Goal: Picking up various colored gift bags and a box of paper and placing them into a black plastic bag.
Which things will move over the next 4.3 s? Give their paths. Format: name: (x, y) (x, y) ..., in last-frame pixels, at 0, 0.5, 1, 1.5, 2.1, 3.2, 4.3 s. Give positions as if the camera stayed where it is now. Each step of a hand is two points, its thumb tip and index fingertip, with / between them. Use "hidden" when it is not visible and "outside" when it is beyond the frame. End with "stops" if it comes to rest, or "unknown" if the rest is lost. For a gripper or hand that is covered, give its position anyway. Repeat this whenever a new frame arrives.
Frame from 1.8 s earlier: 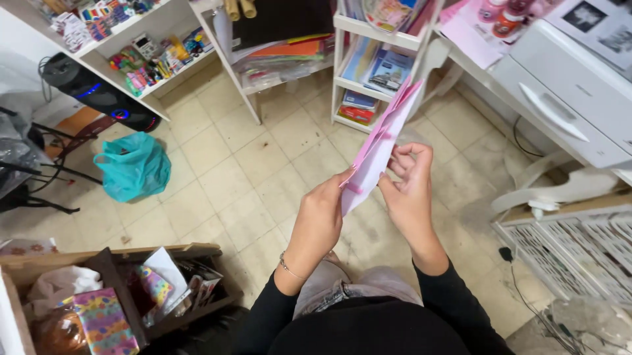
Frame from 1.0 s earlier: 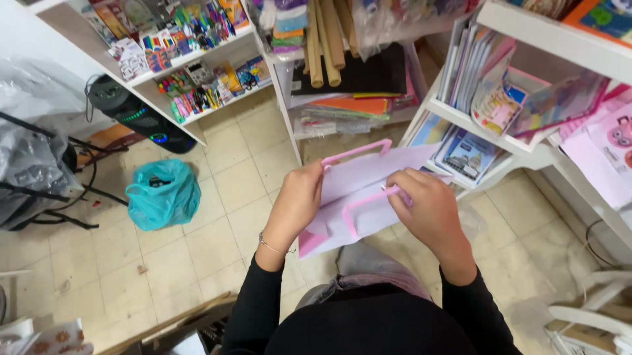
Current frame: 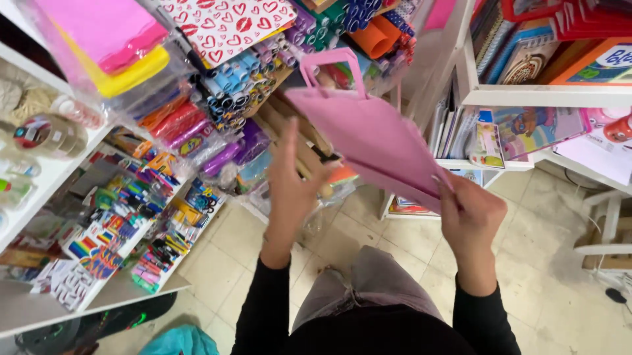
pink paper gift bag: (375, 143) (366, 9) outside outside outside outside outside
left hand: (345, 164)/(296, 120) (278, 44)/(270, 45) outside outside outside (349, 19)/outside outside
right hand: (437, 180)/(435, 181) (379, 153)/(376, 89) outside outside outside (381, 11)/outside outside

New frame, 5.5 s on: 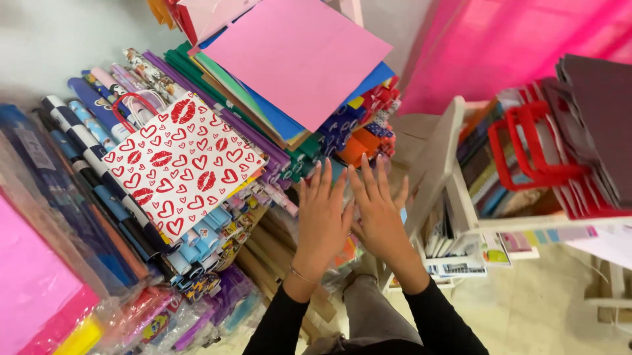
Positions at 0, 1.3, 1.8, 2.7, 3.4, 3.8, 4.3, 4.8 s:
left hand: (354, 202)/(347, 172) outside outside outside unknown
right hand: (341, 213)/(348, 167) outside outside outside unknown

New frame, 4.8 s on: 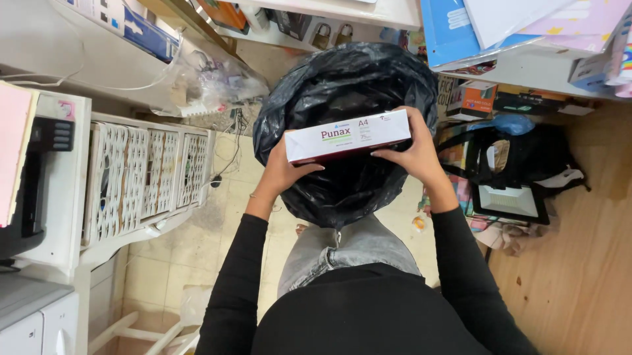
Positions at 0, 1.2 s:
red and white Punax paper ream: (348, 139) (238, 218)
left hand: (324, 167)/(305, 130) (180, 269)/(194, 242)
right hand: (373, 155)/(394, 109) (249, 255)/(227, 218)

